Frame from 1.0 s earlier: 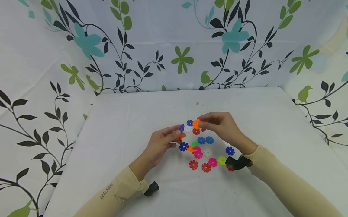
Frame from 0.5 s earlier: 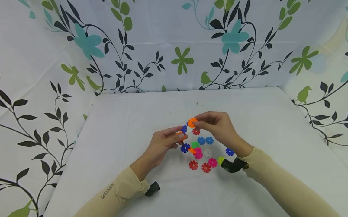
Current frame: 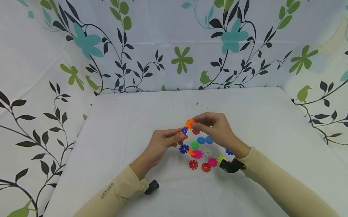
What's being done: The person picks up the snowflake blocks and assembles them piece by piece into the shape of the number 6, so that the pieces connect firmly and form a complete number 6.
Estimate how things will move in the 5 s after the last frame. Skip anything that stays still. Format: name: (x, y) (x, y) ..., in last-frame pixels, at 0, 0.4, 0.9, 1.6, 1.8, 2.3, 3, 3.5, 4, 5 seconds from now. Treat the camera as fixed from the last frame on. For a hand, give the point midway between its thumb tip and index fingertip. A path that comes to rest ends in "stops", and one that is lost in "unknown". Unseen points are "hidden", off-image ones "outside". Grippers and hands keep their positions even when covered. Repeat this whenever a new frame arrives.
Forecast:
multicolored snowflake block chain: (182, 138) (180, 140) (179, 145) (176, 141) (174, 141) (175, 141) (176, 143) (176, 144) (177, 145) (179, 147)
orange snowflake block: (190, 124) (189, 125) (187, 130) (177, 127) (176, 126) (174, 126) (176, 128) (178, 130) (181, 132) (185, 133)
yellow snowflake block: hidden hidden hidden (224, 128) (224, 128) (224, 128) (223, 128) (224, 129) (211, 129) (193, 129)
left hand: (182, 133) (181, 132) (184, 131) (174, 127) (173, 127) (172, 128) (174, 129) (175, 132) (177, 133) (181, 134)
right hand: (189, 124) (187, 126) (186, 129) (216, 106) (224, 105) (226, 116) (221, 128) (222, 129) (207, 127) (191, 128)

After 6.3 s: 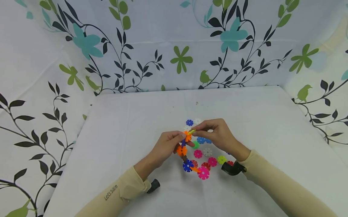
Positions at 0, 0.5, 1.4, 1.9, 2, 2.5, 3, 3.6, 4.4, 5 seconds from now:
multicolored snowflake block chain: (182, 151) (183, 156) (185, 150) (186, 147) (186, 147) (183, 147) (184, 145) (185, 144) (186, 151) (185, 151)
orange snowflake block: (187, 136) (184, 142) (179, 139) (179, 137) (179, 137) (177, 137) (180, 138) (182, 136) (185, 139) (184, 139)
yellow snowflake block: (191, 133) (187, 136) (179, 131) (179, 129) (179, 129) (178, 130) (180, 130) (181, 129) (187, 133) (188, 133)
white snowflake block: (227, 142) (227, 142) (227, 142) (226, 142) (226, 142) (226, 142) (223, 137) (205, 127) (193, 125) (191, 126)
left hand: (185, 136) (183, 137) (177, 131) (176, 130) (176, 129) (177, 129) (178, 132) (179, 131) (185, 136) (185, 136)
right hand: (190, 131) (192, 127) (222, 125) (222, 139) (222, 140) (223, 142) (220, 135) (204, 125) (193, 124) (192, 124)

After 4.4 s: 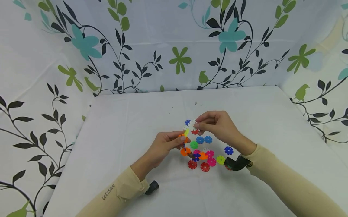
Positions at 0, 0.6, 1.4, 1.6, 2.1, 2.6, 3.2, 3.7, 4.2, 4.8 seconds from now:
multicolored snowflake block chain: (185, 151) (185, 151) (183, 153) (184, 154) (184, 153) (178, 148) (178, 143) (180, 143) (180, 144) (181, 148)
orange snowflake block: (184, 139) (183, 139) (183, 139) (183, 140) (177, 140) (172, 139) (168, 133) (170, 134) (170, 135) (171, 137)
yellow snowflake block: (186, 133) (187, 133) (186, 133) (187, 134) (187, 146) (177, 137) (167, 127) (169, 127) (168, 128) (170, 130)
white snowflake block: (192, 125) (190, 126) (189, 126) (189, 128) (188, 137) (174, 129) (166, 120) (168, 120) (168, 120) (170, 123)
left hand: (184, 136) (184, 136) (183, 134) (184, 136) (185, 137) (172, 129) (164, 121) (165, 122) (165, 122) (168, 124)
right hand: (192, 124) (192, 124) (189, 128) (189, 130) (188, 133) (208, 113) (213, 119) (206, 135) stops

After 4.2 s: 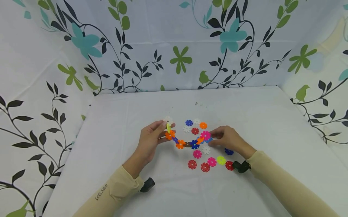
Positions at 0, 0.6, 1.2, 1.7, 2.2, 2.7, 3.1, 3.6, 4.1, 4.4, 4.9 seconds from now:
multicolored snowflake block chain: (181, 144) (182, 148) (183, 158) (183, 161) (183, 163) (182, 164) (182, 166) (182, 169) (181, 157) (180, 148) (179, 142)
orange snowflake block: (170, 135) (172, 138) (176, 144) (178, 146) (178, 147) (178, 149) (179, 151) (178, 153) (171, 146) (169, 142) (167, 138)
yellow snowflake block: (169, 128) (171, 130) (177, 135) (179, 138) (179, 139) (180, 140) (180, 143) (181, 145) (171, 138) (167, 135) (164, 132)
white snowflake block: (169, 121) (171, 123) (178, 128) (182, 131) (182, 132) (183, 133) (184, 135) (185, 139) (171, 131) (165, 129) (163, 127)
light blue snowflake block: (209, 140) (209, 137) (200, 124) (192, 127) (189, 128) (189, 130) (190, 132) (190, 136) (175, 127) (167, 123) (161, 120)
left hand: (166, 122) (169, 124) (176, 130) (179, 132) (179, 133) (180, 134) (181, 136) (181, 139) (170, 131) (165, 128) (161, 122)
right hand: (206, 139) (207, 137) (198, 123) (191, 126) (189, 128) (189, 132) (189, 133) (189, 136) (204, 121) (216, 119) (225, 127)

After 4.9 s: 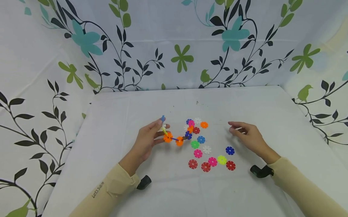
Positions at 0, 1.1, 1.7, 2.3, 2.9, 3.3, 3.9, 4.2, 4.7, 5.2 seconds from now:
multicolored snowflake block chain: (179, 141) (178, 149) (179, 157) (180, 161) (182, 166) (182, 166) (180, 165) (177, 164) stops
orange snowflake block: (167, 137) (166, 141) (169, 145) (173, 148) (176, 153) (175, 152) (175, 152) (173, 151) (171, 151) (168, 152)
yellow snowflake block: (165, 131) (163, 134) (168, 138) (175, 141) (177, 146) (177, 145) (177, 146) (176, 146) (174, 144) (168, 146)
white snowflake block: (164, 126) (163, 128) (170, 132) (178, 137) (180, 140) (181, 140) (181, 141) (178, 141) (173, 140) (168, 140)
light blue snowflake block: (163, 119) (164, 121) (172, 126) (182, 131) (186, 134) (186, 135) (187, 135) (186, 136) (183, 137) (172, 134)
dark blue snowflake block: (230, 151) (231, 150) (218, 138) (200, 133) (195, 131) (195, 131) (194, 132) (193, 133) (190, 134) (178, 130)
left hand: (162, 121) (162, 123) (169, 127) (178, 130) (181, 135) (181, 135) (181, 136) (181, 136) (180, 133) (170, 130)
right hand: (226, 126) (226, 150) (213, 136) (199, 130) (193, 128) (193, 128) (192, 130) (190, 130) (189, 130) (208, 121)

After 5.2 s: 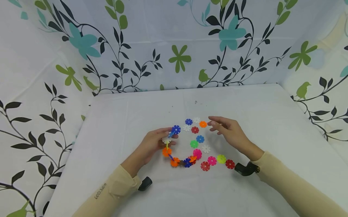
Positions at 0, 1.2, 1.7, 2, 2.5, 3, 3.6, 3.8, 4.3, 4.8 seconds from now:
multicolored snowflake block chain: (175, 162) (169, 152) (173, 153) (176, 156) (178, 162) (183, 164) (187, 169) (187, 170) (187, 172) (184, 172)
orange snowflake block: (167, 152) (160, 145) (161, 145) (164, 148) (168, 153) (173, 155) (176, 157) (176, 158) (176, 159) (174, 160)
yellow snowflake block: (167, 146) (159, 139) (160, 138) (162, 141) (166, 146) (172, 147) (175, 150) (175, 150) (176, 152) (174, 153)
white snowflake block: (166, 140) (160, 134) (159, 133) (161, 135) (166, 141) (172, 142) (175, 143) stops
light blue snowflake block: (171, 134) (163, 128) (161, 127) (163, 129) (169, 134) (175, 135) (179, 136) (179, 136) (180, 137) hidden
dark blue snowflake block: (176, 130) (165, 123) (164, 121) (166, 123) (173, 128) (179, 129) (184, 130) (184, 130) (185, 131) (185, 133)
white snowflake block: (206, 148) (206, 148) (206, 148) (205, 148) (204, 144) (196, 129) (192, 127) (192, 127) (192, 128) (192, 131)
left hand: (168, 130) (161, 124) (160, 123) (161, 124) (169, 128) (175, 130) (179, 130) (180, 131) (182, 132) (183, 134)
right hand: (206, 121) (213, 139) (203, 147) (202, 149) (202, 143) (196, 129) (192, 128) (192, 128) (192, 131) (191, 134)

